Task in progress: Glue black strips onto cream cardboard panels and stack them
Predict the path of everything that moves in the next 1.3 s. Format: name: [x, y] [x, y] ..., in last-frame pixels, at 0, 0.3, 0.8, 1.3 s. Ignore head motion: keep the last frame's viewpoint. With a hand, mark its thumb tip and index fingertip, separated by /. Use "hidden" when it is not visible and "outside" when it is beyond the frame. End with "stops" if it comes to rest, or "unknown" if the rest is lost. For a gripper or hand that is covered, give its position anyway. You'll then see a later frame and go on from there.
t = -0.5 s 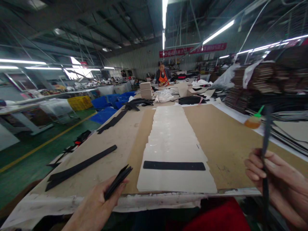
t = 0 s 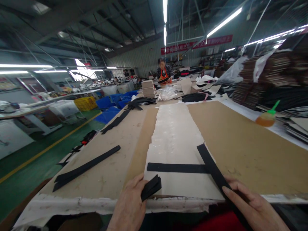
bundle of black strips: [151, 188] [150, 192] [146, 198] [146, 196]
left hand: [139, 200]/[150, 181] [139, 202]/[149, 185] [137, 209]/[144, 188] [142, 199]/[147, 190]

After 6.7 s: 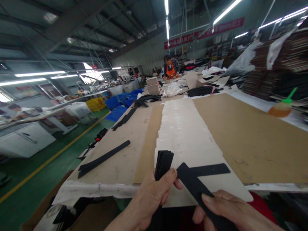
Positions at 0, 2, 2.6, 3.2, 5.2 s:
bundle of black strips: [161, 180] [143, 191] [146, 191] [146, 191] hidden
black strip: [205, 196] [199, 162] [185, 157] [186, 158] [183, 160]
left hand: [175, 169]/[179, 185] [153, 188]/[163, 174] [167, 192]/[165, 174] [166, 191]/[164, 175] unknown
right hand: [201, 193]/[196, 223] [188, 156]/[194, 164] [170, 157]/[172, 158] [170, 156]/[172, 157] [216, 152]/[218, 153]

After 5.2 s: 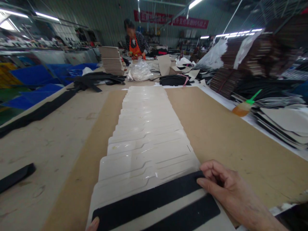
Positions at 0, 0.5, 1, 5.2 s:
bundle of black strips: hidden hidden outside [174, 213]
black strip: [150, 200] [149, 198] [152, 196] [164, 206]
cream cardboard panel with black reverse: [205, 223] [205, 223] [205, 223] [273, 201]
right hand: [201, 178]/[202, 177] [199, 175]/[202, 179] [204, 186]/[183, 178] [255, 164]/[238, 153]

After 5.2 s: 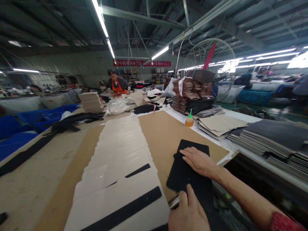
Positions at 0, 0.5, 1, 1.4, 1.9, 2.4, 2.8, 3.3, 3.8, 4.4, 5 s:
right hand: [184, 157]/[179, 154] [180, 158]/[177, 152] [188, 133]/[187, 138] [179, 161]/[176, 153] [180, 156]/[178, 146] [176, 163]/[176, 150] [177, 157]/[178, 147] [176, 159]/[177, 148] [177, 159]/[177, 149] [178, 151]/[178, 144] [177, 166]/[174, 161]

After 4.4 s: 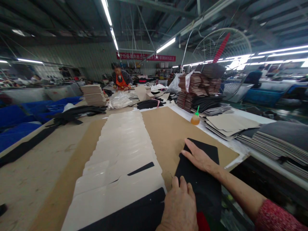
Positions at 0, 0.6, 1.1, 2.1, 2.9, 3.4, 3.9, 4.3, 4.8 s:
right hand: [184, 150]/[184, 142] [183, 166]/[179, 160] [185, 164]/[181, 158] [180, 158]/[179, 153] [188, 142]/[187, 142] [186, 142]/[189, 140] [186, 140]/[187, 140] [184, 145]/[187, 139] [187, 145]/[186, 139]

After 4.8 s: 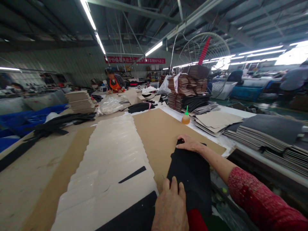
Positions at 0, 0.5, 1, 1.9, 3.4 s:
left hand: [183, 214]/[182, 184] [179, 208]/[181, 182] [181, 207]/[180, 182] [183, 212]/[182, 184] [180, 211]/[182, 184]
right hand: [178, 146]/[178, 139] [177, 177]/[169, 164] [180, 148]/[178, 141] [171, 157]/[170, 145] [175, 141]/[177, 135]

